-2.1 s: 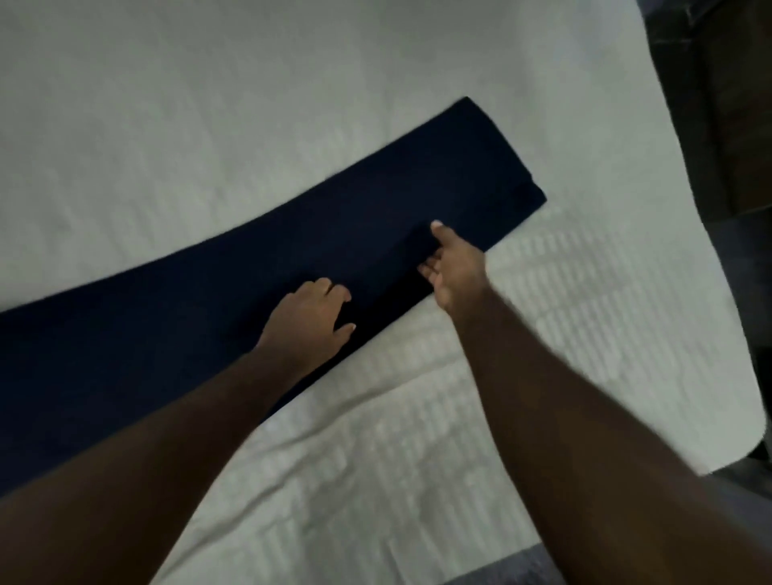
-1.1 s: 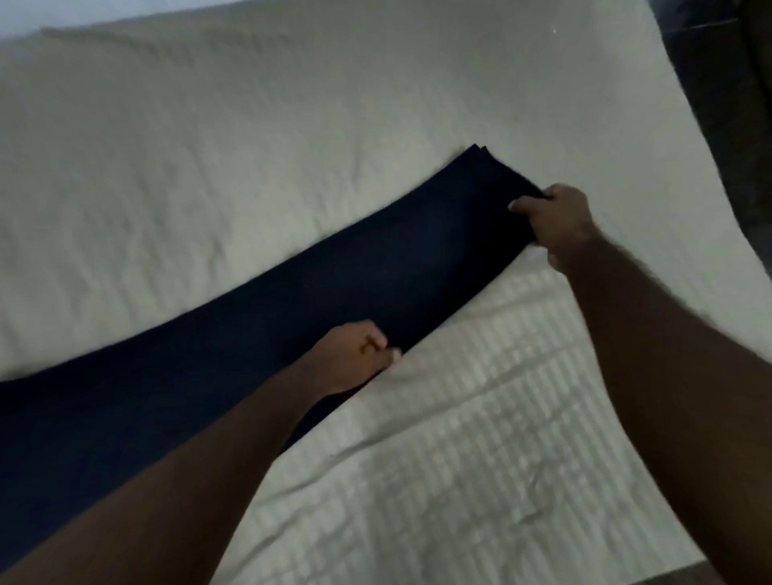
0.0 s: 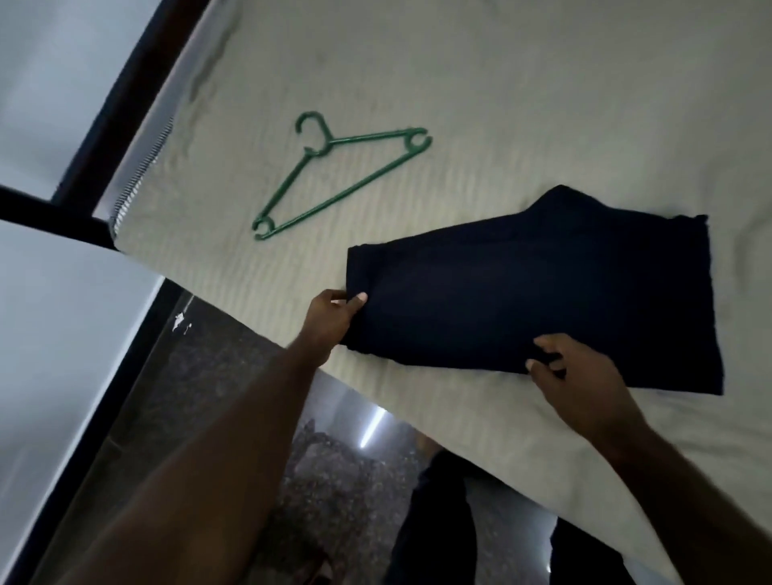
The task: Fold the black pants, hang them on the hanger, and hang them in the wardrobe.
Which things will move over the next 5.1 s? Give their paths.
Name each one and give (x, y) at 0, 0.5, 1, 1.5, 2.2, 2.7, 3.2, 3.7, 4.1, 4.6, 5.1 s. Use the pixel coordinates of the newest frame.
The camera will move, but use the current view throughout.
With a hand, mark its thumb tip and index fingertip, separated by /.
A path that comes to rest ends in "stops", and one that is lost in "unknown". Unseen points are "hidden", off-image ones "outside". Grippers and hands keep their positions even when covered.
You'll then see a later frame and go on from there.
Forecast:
black pants: (531, 296) (512, 296) (682, 175) (609, 333) (610, 325) (610, 325) (610, 325) (610, 325) (610, 325) (610, 325) (620, 326)
green plastic hanger: (338, 172) (338, 172) (338, 172) (338, 172) (338, 172) (338, 172) (338, 172) (336, 169) (376, 235) (445, 295) (453, 300)
left hand: (365, 293)/(352, 302) (387, 304)/(365, 314) (417, 138)/(427, 141) (454, 324)/(442, 328) (554, 299)/(539, 255) (503, 265)/(476, 241) (394, 261)/(386, 247) (302, 231)/(304, 215) (393, 280)/(388, 282) (443, 329)/(438, 319) (470, 315)/(445, 312)
right hand: (531, 363)/(535, 342) (673, 356)/(682, 373) outside outside (704, 287)/(725, 251) (642, 258)/(656, 224) (526, 343)/(530, 309) (439, 314)/(444, 262) (440, 315)/(455, 263) (470, 321)/(464, 313) (456, 274)/(459, 295)

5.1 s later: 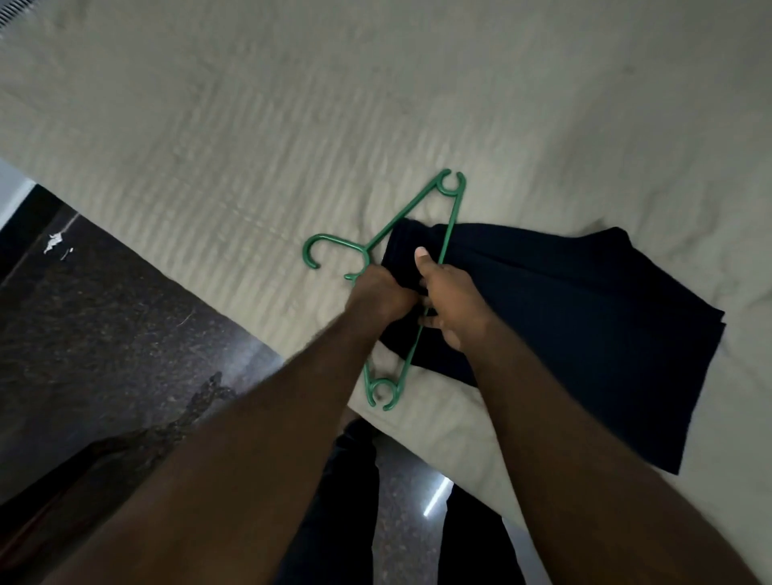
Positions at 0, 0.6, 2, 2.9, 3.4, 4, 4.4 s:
black pants: (555, 326) (581, 336) (595, 351) (624, 348) (624, 355) (626, 355) (631, 354)
green plastic hanger: (404, 275) (420, 285) (511, 308) (511, 306) (515, 314) (504, 320) (507, 306)
left hand: (420, 294)/(394, 286) (393, 290)/(372, 288) (498, 345)/(477, 329) (533, 411)/(549, 390) (531, 430)/(537, 414) (486, 366)/(479, 353) (485, 341)/(499, 337)
right hand: (416, 248)/(413, 271) (466, 284)/(476, 275) (704, 379)/(731, 376) (593, 336)/(607, 305) (608, 348)/(625, 310) (558, 343)/(571, 307) (559, 345)/(574, 307)

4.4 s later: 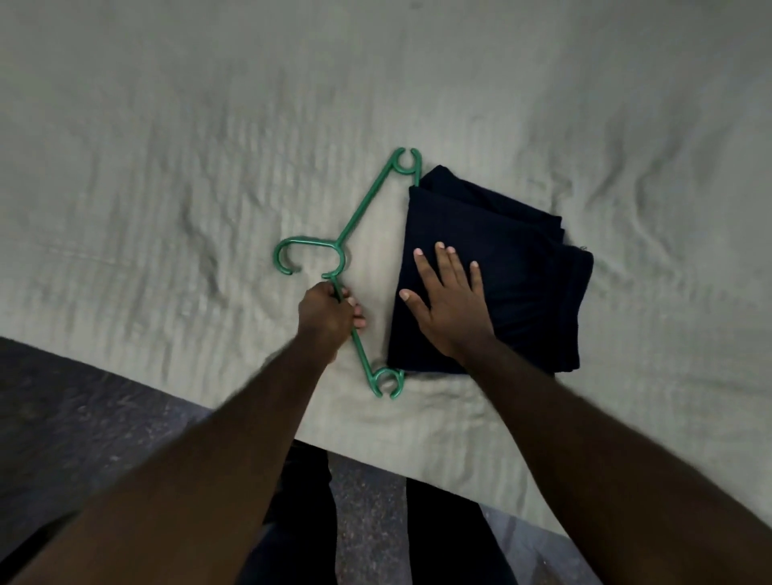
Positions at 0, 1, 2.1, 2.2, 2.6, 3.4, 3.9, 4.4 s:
right hand: (406, 290)/(420, 250) outside/(186, 297) unknown

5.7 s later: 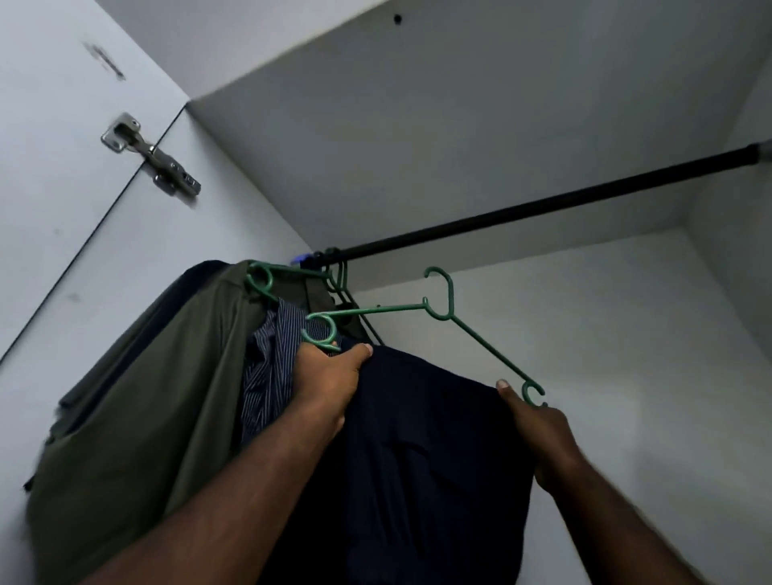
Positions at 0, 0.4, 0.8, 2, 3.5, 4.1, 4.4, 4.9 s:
black pants: (434, 470) (399, 436) (379, 385) (376, 407) (341, 403) (382, 408) (385, 400) (394, 403)
green plastic hanger: (432, 334) (404, 326) (383, 283) (366, 288) (357, 288) (382, 298) stops
left hand: (376, 344)/(352, 349) (360, 314)/(344, 319) (345, 276)/(323, 276) (358, 469)/(363, 444) (349, 476)/(314, 436) (322, 456)/(278, 423) (374, 509)/(413, 435) (423, 470)/(436, 410)
right hand: (494, 376)/(504, 412) (440, 385)/(451, 374) (417, 336)/(421, 335) (359, 512)/(416, 415) (339, 502)/(350, 433) (440, 444)/(431, 430) (440, 449)/(428, 431) (452, 488)/(438, 472)

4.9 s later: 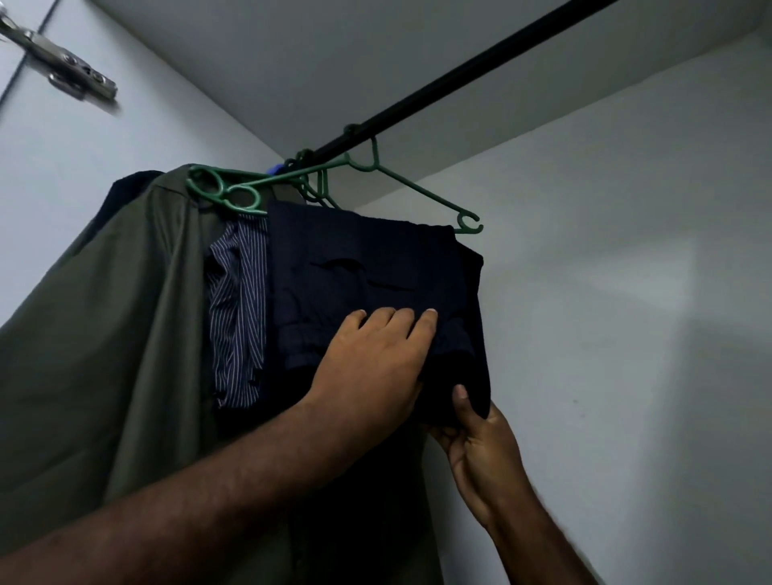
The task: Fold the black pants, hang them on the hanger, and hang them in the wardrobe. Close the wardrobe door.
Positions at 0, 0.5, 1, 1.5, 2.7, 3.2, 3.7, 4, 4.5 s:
black pants: (376, 296) (370, 299) (347, 299) (340, 313) (77, 345) (77, 345) (77, 345) (77, 345) hidden
green plastic hanger: (362, 187) (362, 187) (353, 184) (341, 178) (234, 183) (234, 183) hidden hidden hidden
left hand: (422, 366)/(430, 298) (370, 388)/(395, 315) (344, 247)/(315, 203) (251, 175)/(257, 191) (228, 450)/(235, 407) unknown
right hand: (459, 382)/(446, 369) (446, 347)/(434, 340) (412, 246)/(450, 227) (327, 166)/(353, 157) (267, 395)/(295, 371) unknown

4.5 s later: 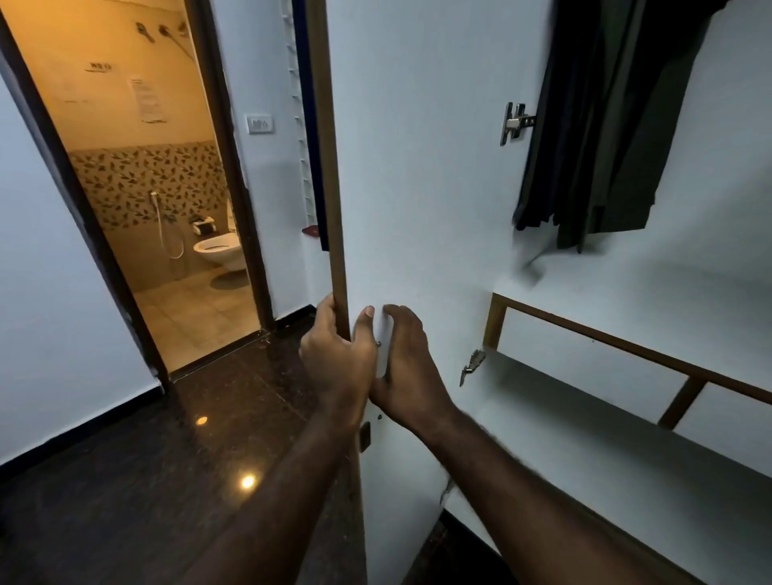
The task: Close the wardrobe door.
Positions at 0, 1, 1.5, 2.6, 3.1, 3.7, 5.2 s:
wooden wardrobe door: (416, 217) (604, 237) (599, 228) (667, 392) (667, 392) (667, 392) (592, 242)
left hand: (369, 308)/(347, 289) (688, 364)/(685, 317) (689, 358)/(686, 308) unknown
right hand: (344, 362)/(384, 304) (719, 350)/(723, 338) (725, 327)/(728, 317) unknown

